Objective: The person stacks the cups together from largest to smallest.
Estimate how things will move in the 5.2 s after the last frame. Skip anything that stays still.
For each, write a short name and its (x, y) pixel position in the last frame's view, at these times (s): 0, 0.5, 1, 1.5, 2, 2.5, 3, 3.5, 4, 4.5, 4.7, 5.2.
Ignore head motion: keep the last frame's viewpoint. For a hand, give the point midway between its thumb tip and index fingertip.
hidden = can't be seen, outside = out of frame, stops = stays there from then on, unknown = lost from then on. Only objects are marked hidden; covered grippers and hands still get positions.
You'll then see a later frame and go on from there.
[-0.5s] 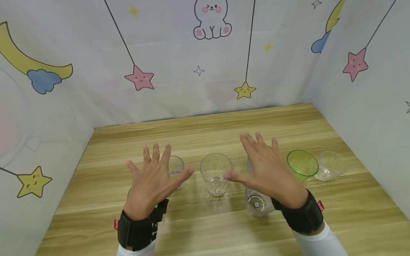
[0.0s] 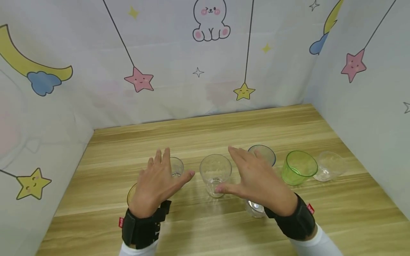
clear faceted plastic cup: (176, 171) (176, 171) (176, 172) (176, 172) (176, 170) (179, 165) (180, 163) (179, 160) (178, 157) (181, 154) (184, 154) (191, 155)
left hand: (177, 159) (176, 163) (173, 167) (172, 167) (173, 164) (177, 159) (178, 156) (176, 152) (174, 149) (176, 147) (177, 148) (184, 148)

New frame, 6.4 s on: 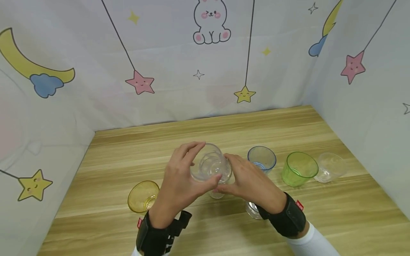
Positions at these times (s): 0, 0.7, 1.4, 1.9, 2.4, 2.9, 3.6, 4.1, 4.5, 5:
left hand: (210, 160) (218, 162) (218, 162) (218, 161) (218, 161) (216, 161) (216, 164) stops
right hand: (214, 172) (214, 172) (216, 172) (221, 172) (225, 171) (226, 173) (232, 177) (236, 182) (235, 185) (239, 190)

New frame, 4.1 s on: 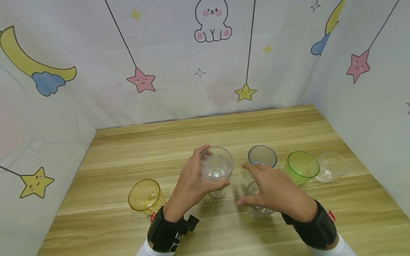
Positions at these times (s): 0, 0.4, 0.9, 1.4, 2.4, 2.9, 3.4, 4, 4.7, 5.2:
clear faceted plastic cup: (259, 200) (259, 200) (259, 200) (254, 201) (248, 190) (248, 183) (248, 175) (247, 168) (247, 164) (242, 161)
right hand: (236, 181) (236, 184) (239, 189) (243, 196) (240, 183) (240, 174) (240, 164) (242, 156) (250, 148) (253, 142)

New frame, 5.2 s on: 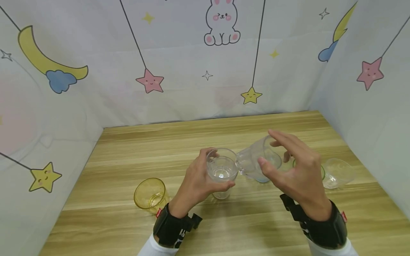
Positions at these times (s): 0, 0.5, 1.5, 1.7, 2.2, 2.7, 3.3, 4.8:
clear faceted plastic cup: (259, 159) (256, 156) (251, 154) (245, 154) (235, 154) (229, 156) (225, 156) (222, 158)
right hand: (261, 145) (253, 143) (248, 142) (243, 143) (229, 147) (223, 146) (214, 149) (211, 151)

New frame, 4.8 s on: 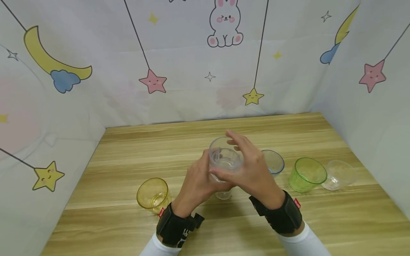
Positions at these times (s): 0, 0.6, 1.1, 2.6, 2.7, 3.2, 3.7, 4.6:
right hand: (215, 152) (216, 153) (224, 155) (239, 159) (239, 159) (243, 159) (246, 158) (250, 159)

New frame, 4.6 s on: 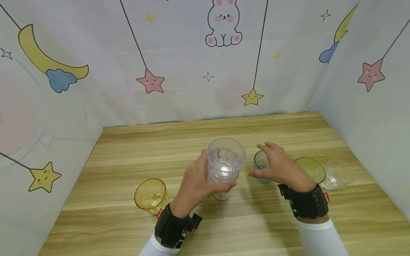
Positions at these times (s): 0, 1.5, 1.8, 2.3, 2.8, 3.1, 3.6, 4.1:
blue translucent plastic cup: (264, 166) (261, 174) (260, 173) (258, 170) (257, 168) (257, 166) (255, 164) (255, 162)
right hand: (249, 159) (254, 160) (253, 158) (251, 154) (251, 152) (252, 151) (253, 147) (254, 144)

